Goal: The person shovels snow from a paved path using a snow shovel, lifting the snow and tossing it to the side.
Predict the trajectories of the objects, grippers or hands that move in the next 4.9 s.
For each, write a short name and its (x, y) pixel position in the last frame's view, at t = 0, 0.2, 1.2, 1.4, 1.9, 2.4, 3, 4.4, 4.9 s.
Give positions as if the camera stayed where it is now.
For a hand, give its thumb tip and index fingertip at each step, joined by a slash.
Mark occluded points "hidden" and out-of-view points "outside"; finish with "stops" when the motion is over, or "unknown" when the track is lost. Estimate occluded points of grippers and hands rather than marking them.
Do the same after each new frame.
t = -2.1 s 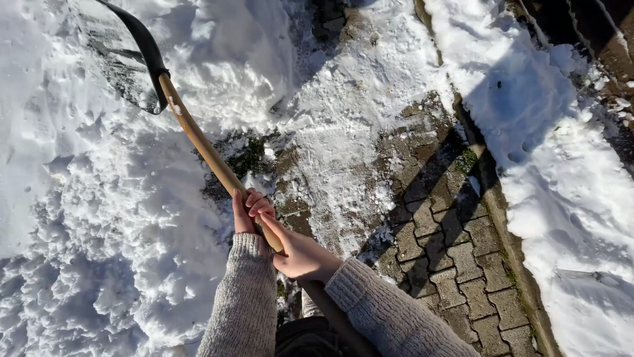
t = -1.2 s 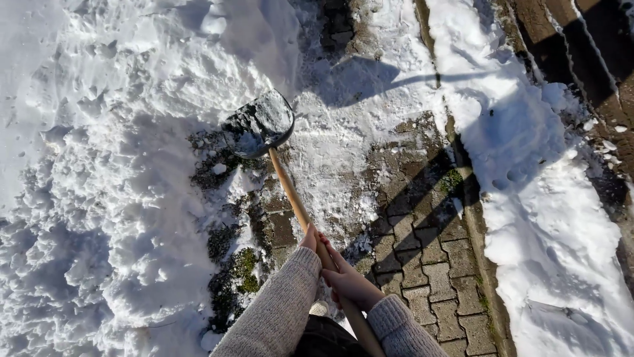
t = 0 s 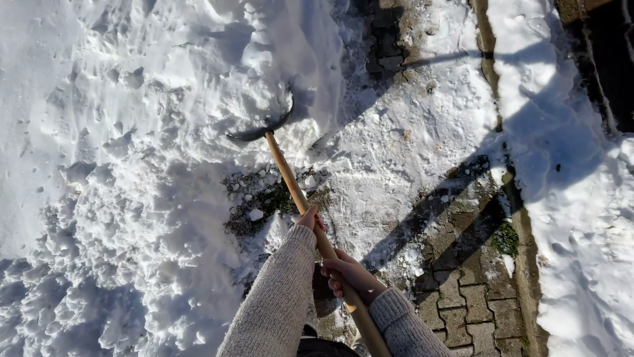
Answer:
black snow shovel with wooden handle: (285, 173) (287, 177) (151, 207) (222, 199) (345, 278) (358, 289) (313, 199) (243, 201) (193, 250)
left hand: (318, 207)/(318, 215) (323, 213)/(320, 220) (213, 230)/(214, 241) (274, 222)/(273, 236) (373, 297)/(377, 315) (375, 312)/(387, 330) (331, 230)/(344, 242) (276, 222)/(287, 229) (232, 267)/(247, 268)
right hand: (321, 262)/(323, 255) (325, 274)/(323, 265) (252, 317)/(251, 280) (307, 312)/(306, 283) outside outside (350, 278)/(345, 274) (308, 299)/(308, 280) (289, 356)/(285, 318)

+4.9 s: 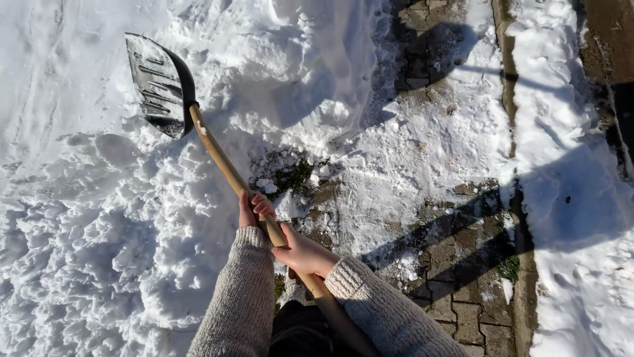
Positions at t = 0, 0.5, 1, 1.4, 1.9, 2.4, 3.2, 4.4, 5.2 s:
black snow shovel with wooden handle: (218, 155) (337, 195) (360, 240) (350, 222) (333, 166) (331, 155) (270, 153) (375, 267) (361, 307)
left hand: (243, 190)/(254, 194) (359, 230)/(359, 240) (376, 270)/(380, 289) (359, 258)/(372, 270) (341, 202)/(353, 213) (340, 188)/(347, 200) (299, 189)/(298, 198) (390, 304)/(394, 317) (353, 348)/(362, 344)
right hand: (274, 249)/(277, 228) (359, 290)/(363, 279) (381, 333)/(381, 331) (369, 301)/(369, 304) (348, 222)/(349, 226) (340, 209)/(343, 213) (300, 236)/(312, 219) outside/(389, 354) outside

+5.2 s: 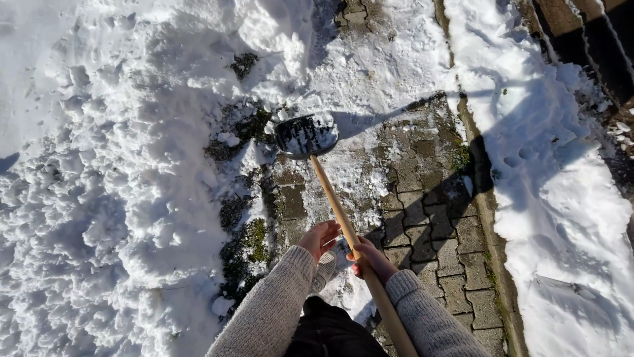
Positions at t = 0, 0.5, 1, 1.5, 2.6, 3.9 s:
black snow shovel with wooden handle: (328, 189) (301, 234) (269, 242) (272, 184) (282, 72) (290, 70)
left hand: (327, 223)/(336, 221) (313, 302)/(319, 291) (246, 355)/outside (250, 275)/(280, 305) (282, 111)/(300, 142) (303, 113)/(301, 121)
right hand: (350, 245)/(351, 238) (312, 261)/(319, 248) (278, 240)/(286, 240) (282, 201)/(294, 194) (289, 111)/(303, 113) (289, 121)/(295, 127)

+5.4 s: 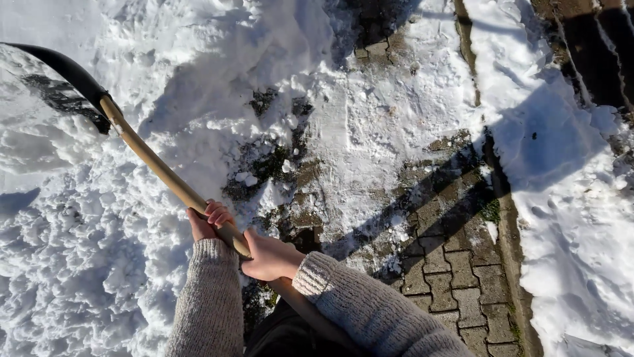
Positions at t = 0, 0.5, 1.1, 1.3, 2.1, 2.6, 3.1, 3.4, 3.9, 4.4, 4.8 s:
black snow shovel with wooden handle: (148, 157) (285, 155) (367, 204) (366, 198) (339, 145) (337, 144) (366, 188) (382, 209) (386, 235) (353, 215) (356, 200)
left hand: (188, 204)/(207, 202) (309, 196)/(325, 208) (380, 234)/(392, 251) (380, 231)/(392, 249) (354, 178)/(353, 197) (356, 176)/(356, 196) (386, 218)/(386, 218) (385, 233)/(378, 208) (405, 262)/(397, 258) (385, 250)/(377, 240) (369, 240)/(361, 230)
right hand: (246, 266)/(246, 239) (324, 260)/(328, 249) (386, 282)/(389, 287) (382, 268)/(386, 276) (349, 196)/(350, 205) (349, 200)/(350, 206) (406, 253)/(395, 235) (402, 263)/(410, 272) (398, 283)/(402, 299) (312, 264)/(327, 275) (323, 248)/(334, 258)

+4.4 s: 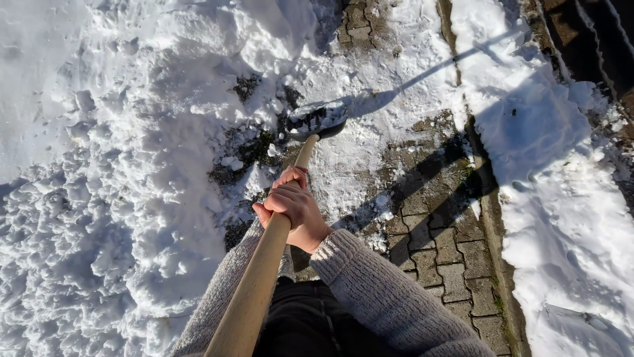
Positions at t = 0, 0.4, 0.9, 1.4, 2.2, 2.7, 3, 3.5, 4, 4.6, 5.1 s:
black snow shovel with wooden handle: (302, 162) (310, 153) (329, 136) (337, 149) (348, 158) (351, 145) (356, 148) (339, 148) (326, 156) (330, 164) (328, 128)
left hand: (338, 198)/(336, 193) (327, 193)/(322, 188) (357, 183)/(349, 177) (367, 189)/(362, 185) (379, 203)/(379, 204) (386, 186)/(385, 189) (396, 198)/(390, 202) (365, 189)/(361, 193) (333, 196)/(337, 187) (349, 206)/(348, 216) (345, 158)/(341, 176)
right hand: (256, 201)/(273, 213) (274, 193)/(287, 204) (318, 176)/(328, 186) (351, 204)/(357, 191) (366, 217)/(366, 225) (377, 190)/(373, 203) (395, 198)/(385, 210) (350, 189)/(348, 199) (318, 211)/(323, 218) (339, 237)/(344, 222) (333, 181)/(338, 170)

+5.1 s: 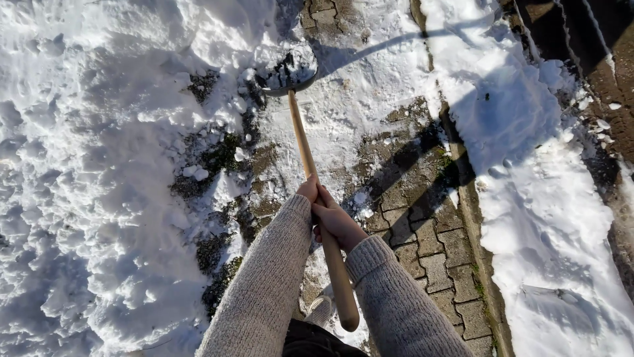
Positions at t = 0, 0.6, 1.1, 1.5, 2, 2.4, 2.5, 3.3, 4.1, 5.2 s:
black snow shovel with wooden handle: (302, 142) (306, 121) (281, 80) (276, 74) (280, 59) (300, 65) (310, 74) (318, 63) (107, 16) (245, 114)
left hand: (324, 173)/(320, 189) (332, 169)/(328, 182) (293, 121)/(289, 138) (293, 110)/(287, 133) (298, 90)/(297, 118) (329, 103)/(326, 128) (334, 115)/(331, 132) (339, 116)/(337, 120) (178, 92)/(180, 102) (292, 173)/(290, 180)
right hand: (312, 206)/(317, 190) (334, 195)/(337, 178) (288, 136)/(295, 126) (280, 128)/(289, 119) (287, 109)/(291, 97) (311, 130)/(318, 128) (325, 137)/(327, 140) (337, 131)/(340, 130) (210, 153)/(214, 141) (267, 223)/(272, 215)

